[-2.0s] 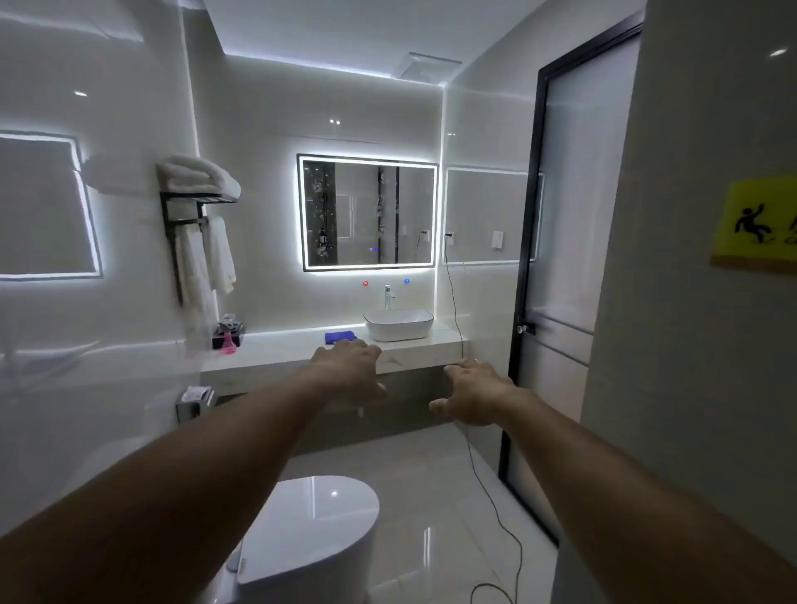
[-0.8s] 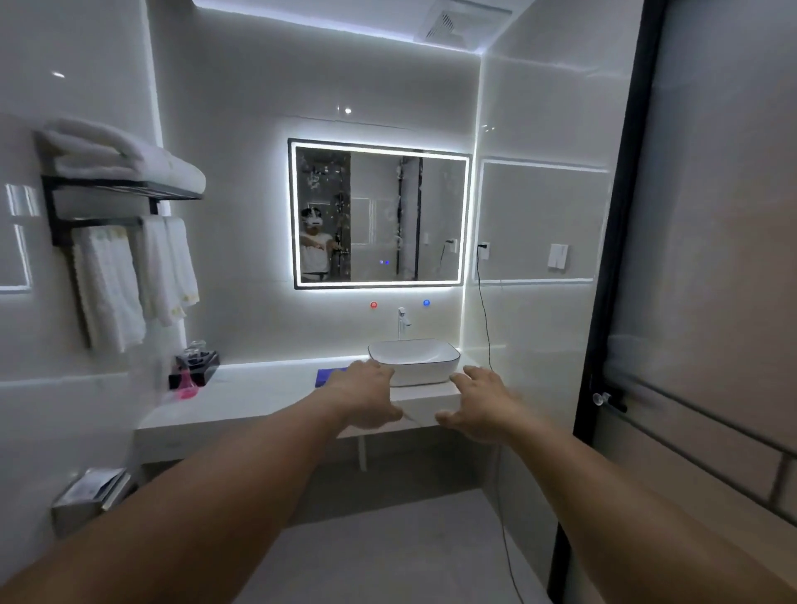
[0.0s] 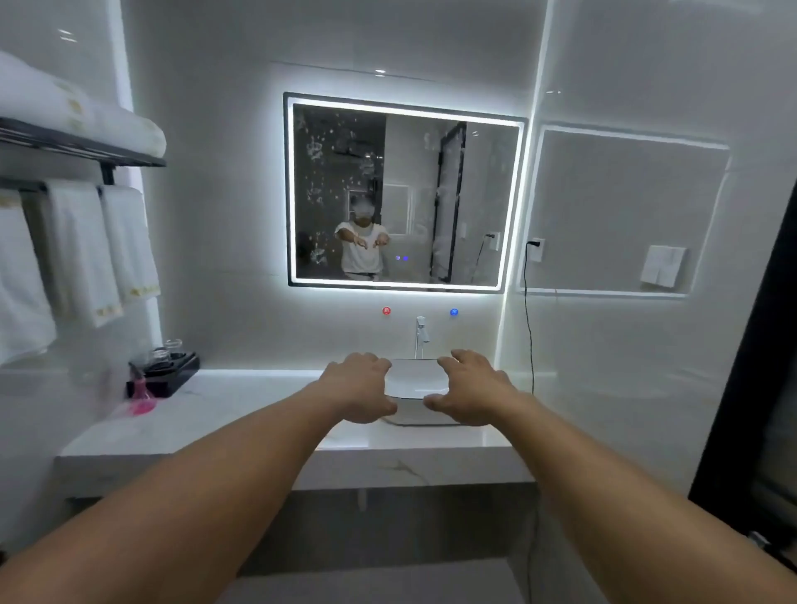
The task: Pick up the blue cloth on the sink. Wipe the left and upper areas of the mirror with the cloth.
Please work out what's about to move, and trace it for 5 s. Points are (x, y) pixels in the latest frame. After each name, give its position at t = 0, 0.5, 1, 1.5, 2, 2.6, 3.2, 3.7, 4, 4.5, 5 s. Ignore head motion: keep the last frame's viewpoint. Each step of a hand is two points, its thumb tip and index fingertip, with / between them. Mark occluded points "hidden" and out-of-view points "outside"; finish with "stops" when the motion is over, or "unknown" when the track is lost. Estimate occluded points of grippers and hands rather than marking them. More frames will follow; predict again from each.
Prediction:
blue cloth: (322, 401) (322, 401) (322, 401) (322, 401) (322, 401) (324, 404) (325, 400) (328, 338) (328, 301) (325, 277) (315, 255)
left hand: (393, 399)/(389, 360) (360, 341)/(357, 319) (347, 328)/(344, 312) (334, 333)/(328, 322) (322, 358)/(323, 350) (318, 390)/(318, 389) (320, 388)/(319, 388) (321, 336)/(320, 336) (324, 300)/(323, 295) (320, 276)/(322, 274) (304, 255)/(306, 251)
right hand: (422, 396)/(438, 354) (387, 345)/(396, 321) (361, 332)/(368, 315) (340, 334)/(344, 324) (327, 357)/(335, 354) (331, 388)/(333, 388) (331, 387)/(333, 387) (336, 336)/(335, 335) (340, 295)/(340, 296) (333, 277)/(341, 269) (309, 258)/(326, 249)

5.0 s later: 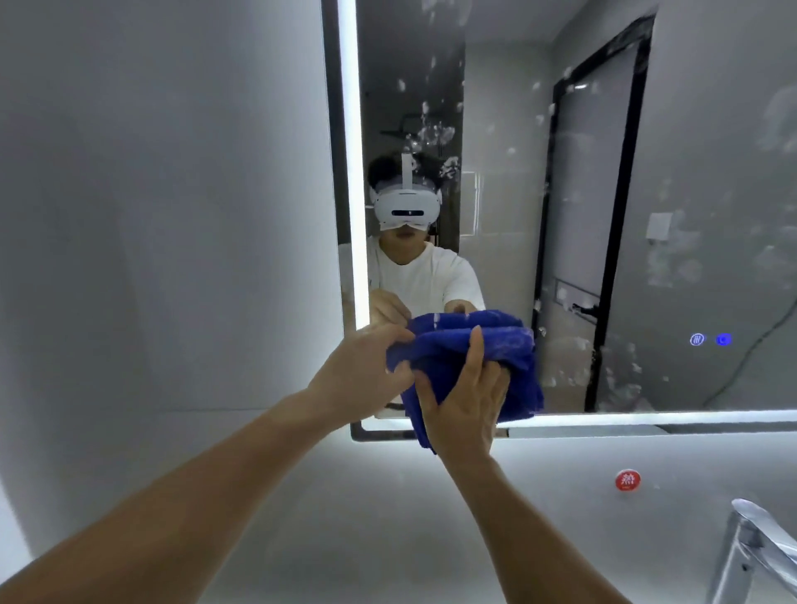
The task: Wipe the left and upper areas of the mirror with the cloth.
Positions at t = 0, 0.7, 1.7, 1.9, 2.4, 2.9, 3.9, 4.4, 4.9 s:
blue cloth: (463, 372) (452, 363) (446, 393) (434, 328) (405, 399) (456, 319) (440, 296) (450, 317) (400, 315)
left hand: (409, 360)/(416, 340) (386, 318)/(371, 274) (315, 339)/(296, 287) (313, 334)/(292, 286) (322, 329)/(300, 279) (326, 315)/(300, 264) (353, 299)/(324, 249) (323, 264)/(292, 207) (317, 222)/(284, 163)
right hand: (422, 363)/(481, 327) (385, 395)/(393, 351) (412, 435)/(396, 403) (382, 343)/(394, 299) (372, 438)/(351, 406) (407, 323)/(420, 282) (391, 298)/(402, 253) (412, 328)/(409, 287) (360, 336)/(355, 297)

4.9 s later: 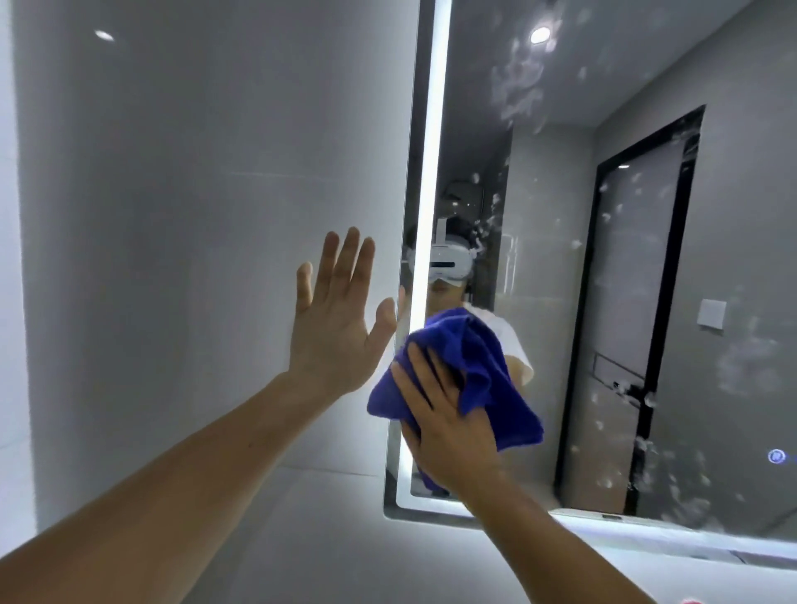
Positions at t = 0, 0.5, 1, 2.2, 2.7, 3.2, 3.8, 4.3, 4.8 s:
blue cloth: (457, 392) (512, 268) (514, 353) (497, 245) (556, 172) (514, 231) (502, 141) (557, 62) (544, 132)
left hand: (387, 293)/(365, 238) (390, 267)/(367, 211) (410, 248)/(389, 189) (416, 177)/(396, 112) (407, 150)/(390, 85) (391, 135)/(374, 68) (394, 87)/(373, 14) (411, 63)/outside (398, 42)/outside
right hand: (410, 405)/(408, 365) (454, 254)/(480, 209) (466, 361)/(470, 314) (432, 242)/(443, 194) (502, 147)/(522, 91) (464, 235)/(462, 195) (441, 137)/(450, 78) (503, 19)/outside (492, 135)/(485, 75)

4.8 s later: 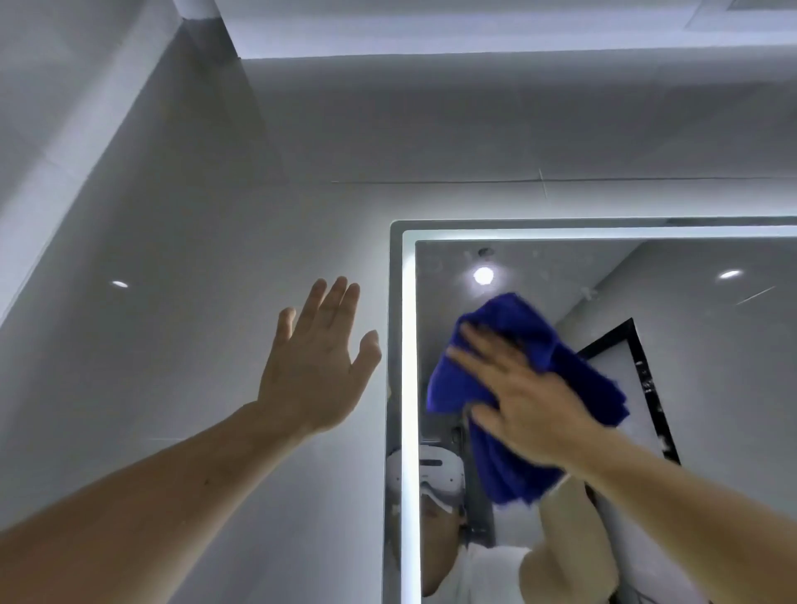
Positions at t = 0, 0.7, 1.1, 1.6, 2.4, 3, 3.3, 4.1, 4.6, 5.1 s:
blue cloth: (521, 392) (464, 384) (501, 326) (449, 255) (441, 283) (455, 337) (497, 257) (442, 264) (497, 341) (477, 525)
left hand: (371, 331)/(353, 277) (355, 300)/(339, 251) (363, 297)/(349, 245) (354, 283)/(343, 235) (339, 297)/(326, 248) (356, 304)/(341, 255) (383, 295)/(366, 246) (353, 287)/(338, 242) (356, 327)/(342, 275) (370, 395)/(357, 337)
right hand: (469, 395)/(452, 342) (412, 401)/(389, 354) (455, 305)/(458, 265) (403, 255)/(395, 220) (392, 286)/(386, 246) (404, 327)/(397, 292) (463, 235)/(467, 206) (403, 259)/(392, 230) (452, 349)/(425, 310) (415, 553)/(391, 487)

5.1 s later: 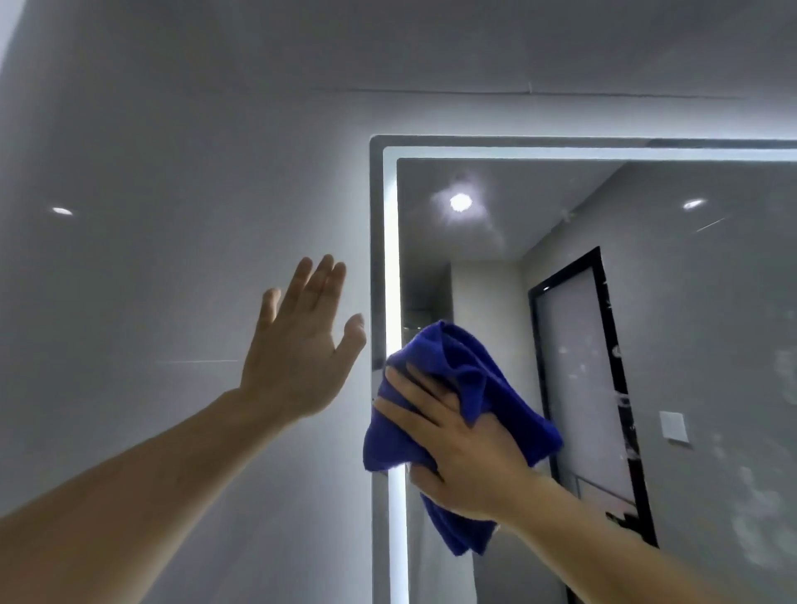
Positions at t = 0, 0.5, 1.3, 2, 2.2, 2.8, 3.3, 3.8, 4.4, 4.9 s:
blue cloth: (457, 423) (493, 453) outside outside outside outside outside outside (613, 599) (659, 564)
left hand: (359, 313)/(341, 259) (371, 340)/(356, 283) (395, 471)/(371, 400) outside/(339, 521) outside/(354, 532) outside/(431, 535) outside/(470, 521) (529, 579)/(499, 505) (515, 515)/(486, 448) (510, 510)/(474, 440)
right hand: (402, 448)/(379, 396) (442, 491)/(416, 438) outside outside outside outside outside outside (542, 602)/(540, 523) (596, 551)/(592, 479)

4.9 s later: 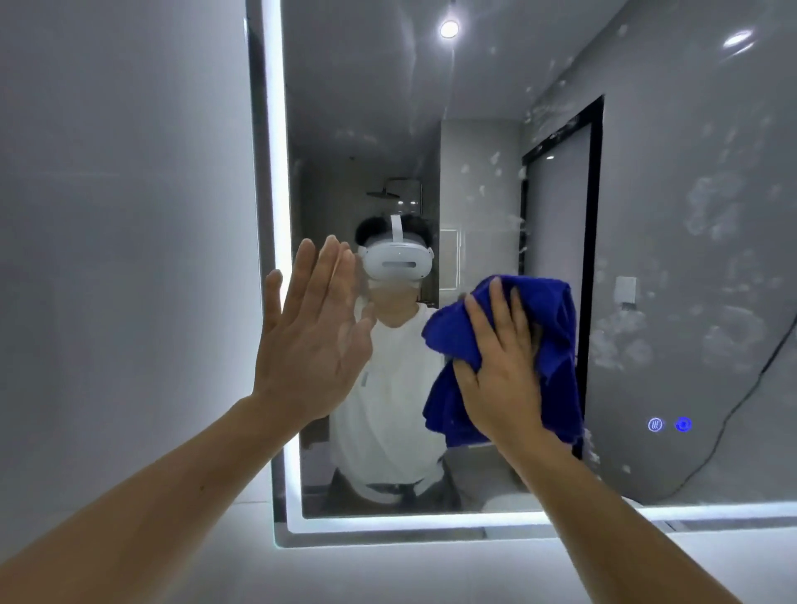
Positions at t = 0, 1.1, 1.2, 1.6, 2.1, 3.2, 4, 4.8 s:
blue cloth: (507, 359) (470, 256) (458, 303) (504, 204) (484, 299) (513, 144) (536, 94) (538, 33)
left hand: (371, 310)/(348, 252) (356, 237)/(330, 176) (355, 232)/(328, 171) (347, 213)/(323, 152) (342, 198)/(318, 131) (318, 143)/(293, 67) (335, 76)/outside outside
right hand: (459, 350)/(470, 295) (409, 255)/(426, 193) (404, 315)/(403, 256) (452, 188)/(471, 131) (434, 319)/(418, 263) (460, 126)/(472, 63) (482, 70)/(491, 2) (489, 6)/outside

